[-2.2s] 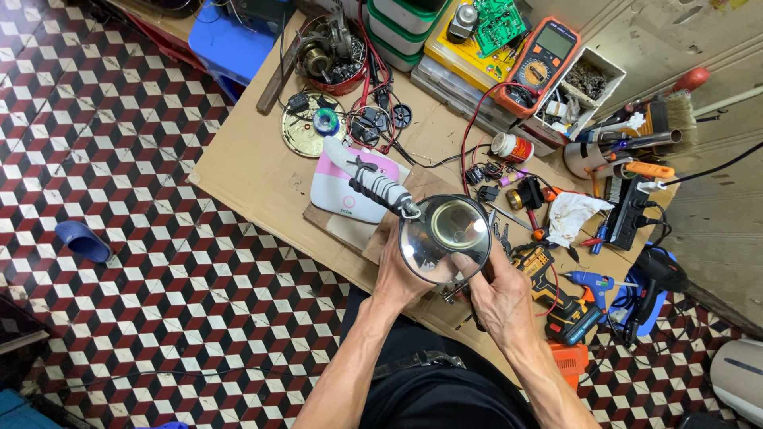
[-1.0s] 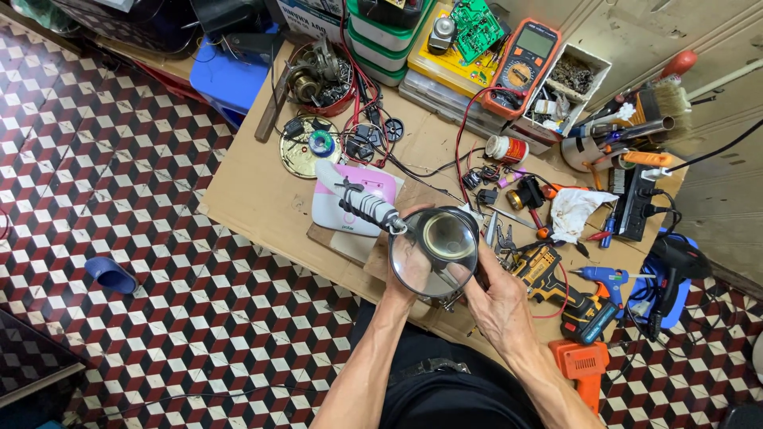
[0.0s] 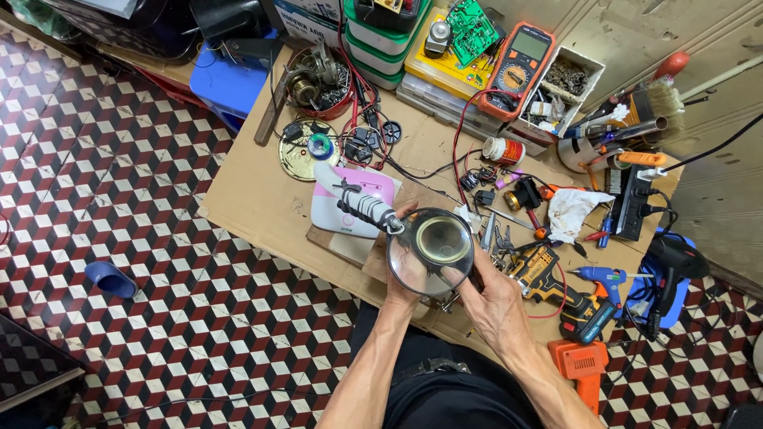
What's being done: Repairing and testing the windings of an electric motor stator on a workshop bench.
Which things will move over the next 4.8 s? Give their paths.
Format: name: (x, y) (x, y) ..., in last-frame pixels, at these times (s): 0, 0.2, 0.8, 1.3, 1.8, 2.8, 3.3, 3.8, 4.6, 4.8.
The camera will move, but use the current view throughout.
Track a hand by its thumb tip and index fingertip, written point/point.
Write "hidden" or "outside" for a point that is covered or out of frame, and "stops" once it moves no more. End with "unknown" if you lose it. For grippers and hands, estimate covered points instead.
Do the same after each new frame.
copper-wound motor stator: (426, 236) (426, 236) (425, 237) (425, 237) (426, 239) (427, 237) (437, 245) (433, 241) (458, 249) (451, 252)
black helping-hands magnifier stand: (445, 259) (445, 259) (446, 260) (445, 260) (447, 262) (448, 262) (484, 266) (567, 337) (587, 365) (592, 383)
left hand: (423, 232)/(417, 206) (423, 232)/(417, 206) (422, 232)/(422, 211) (421, 233)/(416, 208) (422, 235)/(422, 213) (422, 232)/(423, 212) (427, 226)/(417, 206) (439, 227)/(424, 207) (451, 246)/(444, 217) (446, 254)/(438, 223)
right hand: (447, 273)/(460, 229) (447, 273)/(460, 230) (447, 274)/(461, 232) (448, 274)/(462, 231) (448, 274)/(462, 230) (449, 275)/(464, 230) (482, 283)/(495, 248) (553, 348)/(554, 342) (578, 372)/(580, 370) (581, 388)/(579, 388)

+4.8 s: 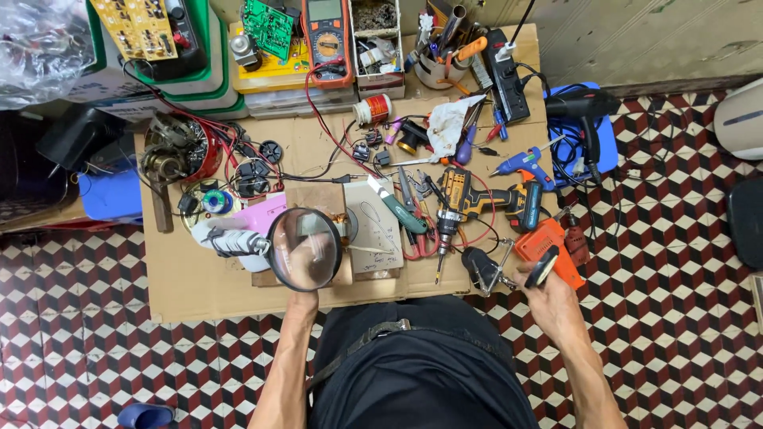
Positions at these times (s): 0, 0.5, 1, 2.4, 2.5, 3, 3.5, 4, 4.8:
copper-wound motor stator: (327, 234) (321, 230) (320, 229) (314, 225) (315, 223) (315, 237) (310, 242) (315, 237) (333, 242)
black helping-hands magnifier stand: (515, 271) (510, 269) (502, 289) (512, 276) (508, 273) (498, 255) (464, 256) stops
left hand: (318, 239)/(302, 215) (339, 257)/(315, 220) (348, 250)/(301, 214) (347, 231)/(297, 209) (350, 228)/(303, 210) (353, 254)/(317, 221) (339, 248)/(318, 230) (335, 253)/(296, 214) (326, 245)/(326, 226)
right hand: (517, 278)/(521, 277) (520, 275)/(521, 269) (517, 292)/(518, 297) (523, 289)/(517, 294) (521, 289)/(514, 291) (504, 272)/(505, 269) (404, 271)/(409, 261) (380, 250)/(384, 235) (395, 234)/(406, 230)

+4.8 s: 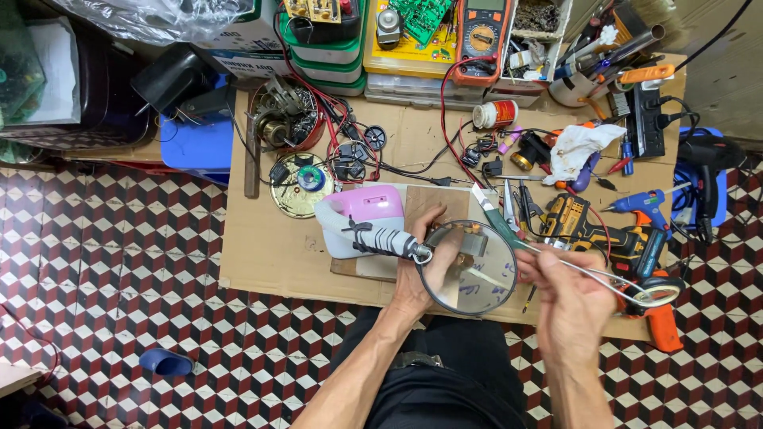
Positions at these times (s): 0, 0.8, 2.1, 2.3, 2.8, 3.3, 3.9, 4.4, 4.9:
thin metal wire tool with looped end: (590, 273) (542, 254) (541, 252) (541, 250) (542, 254) (541, 253) (635, 278) (586, 297) hidden
left hand: (460, 249)/(462, 229) (458, 240)/(449, 220) (457, 235)/(447, 218) (458, 236)/(446, 218) (458, 236)/(446, 219) (457, 234)/(447, 218) (455, 239)/(440, 213) (478, 289)/(463, 255) (495, 263)/(440, 237)
right hand: (553, 253)/(562, 250) (489, 242)/(497, 238) (488, 239)/(492, 236) (490, 238)/(494, 234) (491, 239)/(496, 237) (491, 238)/(498, 235) (585, 257)/(594, 249) (576, 313)/(562, 306) (513, 282)/(517, 259)

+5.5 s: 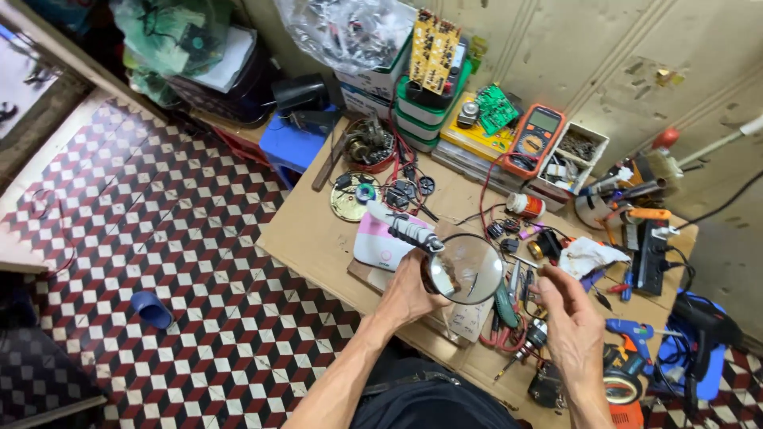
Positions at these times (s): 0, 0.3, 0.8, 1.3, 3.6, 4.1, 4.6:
copper-wound motor stator: (446, 274) (431, 261) (431, 261) (431, 261) (431, 261) (431, 261) (444, 258)
pink and white gooseneck lamp with magnifier: (403, 231) (403, 231) (393, 213) (290, 178) (282, 217) stops
left hand: (450, 297)/(431, 251) (365, 256)/(342, 225) (385, 220)/(385, 201) (294, 173)/(281, 182) unknown
right hand: (544, 285)/(540, 273) (551, 258)/(541, 245) (575, 324)/(568, 319) (551, 315)/(550, 315) (611, 189)/(615, 176) (655, 223)/(654, 221) (550, 251)/(541, 246)

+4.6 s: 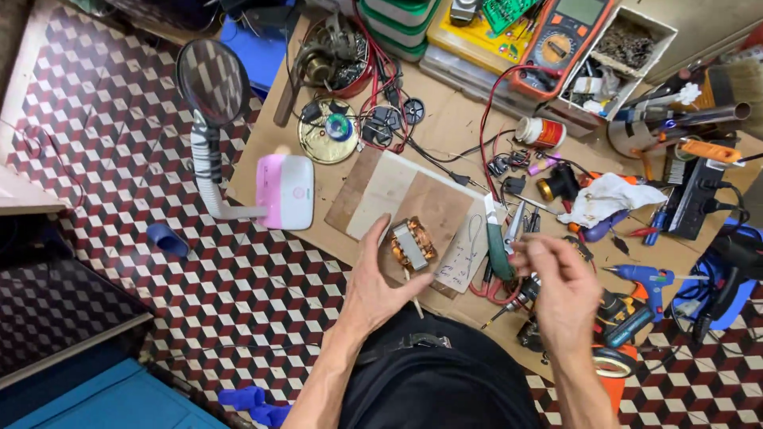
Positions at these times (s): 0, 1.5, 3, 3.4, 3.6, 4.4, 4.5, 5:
copper-wound motor stator: (411, 244) (423, 248) (428, 243) (421, 254) (417, 260) stops
left hand: (424, 272)/(383, 213) (434, 270)/(405, 220) (434, 267)/(406, 216) (429, 275)/(401, 226) (426, 282)/(398, 231) stops
right hand: (538, 246)/(529, 235) (444, 260)/(451, 238) (445, 247)/(446, 235) (437, 255)/(442, 248) (433, 262)/(439, 255) stops

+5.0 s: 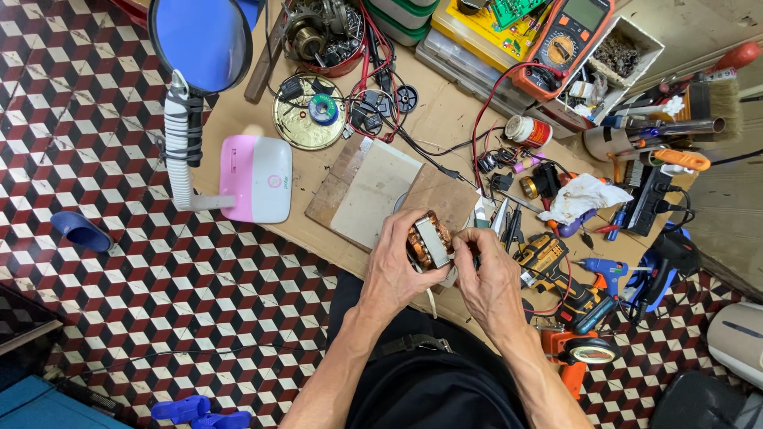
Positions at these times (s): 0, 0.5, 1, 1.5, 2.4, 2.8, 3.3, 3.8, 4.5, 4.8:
copper-wound motor stator: (429, 242) (424, 231) (494, 224) (530, 230) (600, 239) (574, 232) (556, 227) (546, 226) (507, 228) (420, 254)
left hand: (447, 266)/(420, 210) (454, 255)/(417, 199) (513, 244)/(481, 185) (539, 259)/(519, 180) (607, 291)/(641, 132) (596, 278)/(616, 143) (595, 271)/(620, 146) (582, 261)/(608, 152) (515, 271)/(516, 165) (424, 296)/(409, 216)
right hand: (457, 244)/(461, 239) (482, 239)/(476, 235) (526, 252)/(512, 195) (522, 274)/(561, 185) (538, 288)/(712, 158) (525, 275)/(654, 155) (515, 265)/(620, 155) (509, 259)/(606, 156) (484, 281)/(556, 164) (432, 300)/(444, 201)

